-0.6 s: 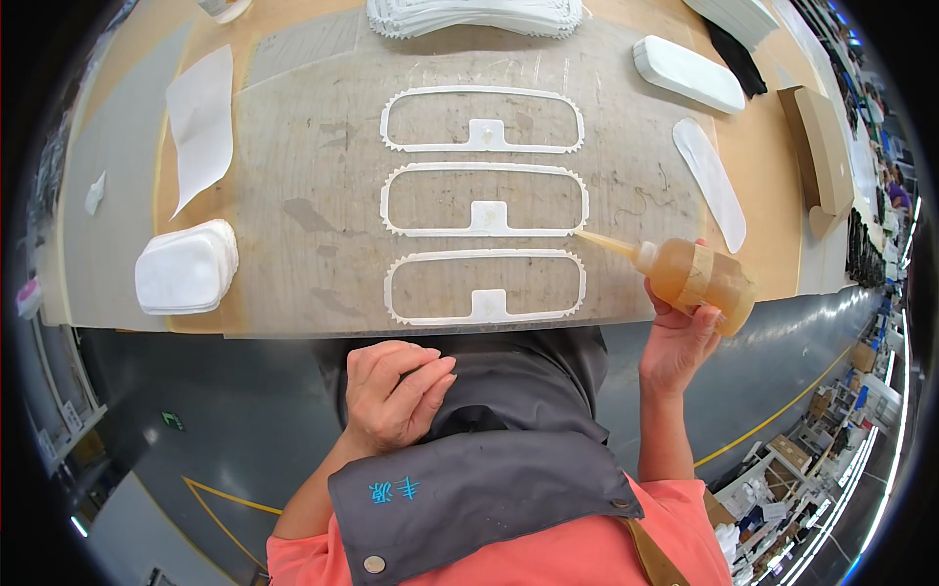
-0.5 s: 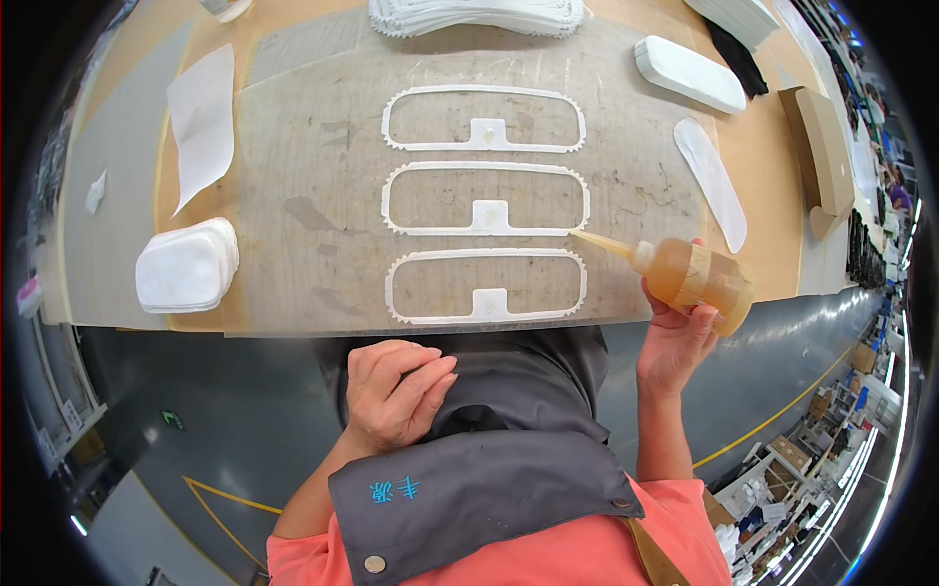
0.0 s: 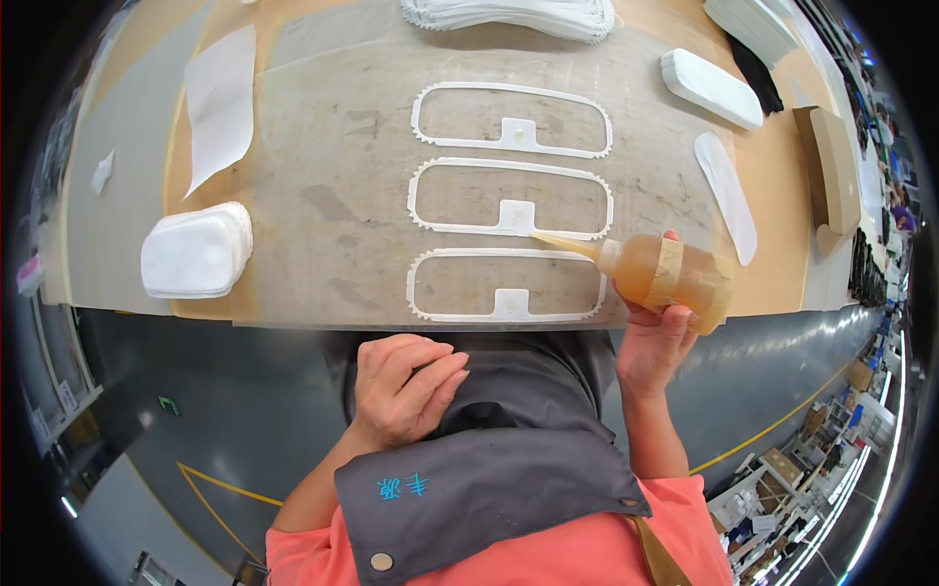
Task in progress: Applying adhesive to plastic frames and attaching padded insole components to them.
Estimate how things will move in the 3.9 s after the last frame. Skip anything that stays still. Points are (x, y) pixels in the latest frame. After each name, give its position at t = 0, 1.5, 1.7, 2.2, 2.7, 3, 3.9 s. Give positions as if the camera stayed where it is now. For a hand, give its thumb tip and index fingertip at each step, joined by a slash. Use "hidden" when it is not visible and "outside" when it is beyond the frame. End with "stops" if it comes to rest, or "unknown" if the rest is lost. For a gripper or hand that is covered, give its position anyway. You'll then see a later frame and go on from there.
amber glue squeeze bottle: (665, 274) (613, 151) (600, 143) (573, 119) (557, 98) (570, 90) (660, 123)
left hand: (459, 369)/(460, 358) (441, 328)/(437, 307) (436, 329)/(434, 312) (431, 328)/(427, 310) unknown
right hand: (687, 307)/(696, 247) (634, 177)/(652, 116) (618, 171)/(636, 106) (586, 147)/(612, 80) (550, 137)/(606, 54) (557, 124)/(626, 51) (655, 151)/(703, 98)

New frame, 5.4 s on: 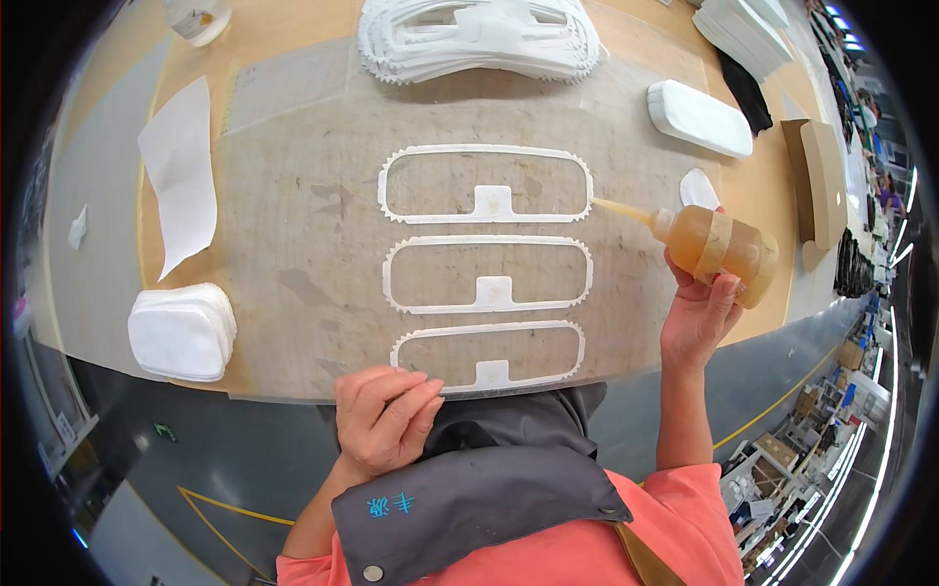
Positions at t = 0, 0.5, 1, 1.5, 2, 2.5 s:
amber glue squeeze bottle: (714, 248) (705, 258) (681, 254) (639, 239) (803, 263) (771, 277)
left hand: (436, 394)/(435, 384) (436, 399)/(437, 390) (439, 398)/(437, 390) (430, 402)/(425, 392) (427, 416)/(424, 407) (448, 420)/(452, 412)
right hand: (735, 275)/(737, 224) (730, 284)/(722, 232) (705, 278)/(702, 224) (662, 264)/(656, 205) (815, 259)/(797, 241) (731, 272)/(741, 271)

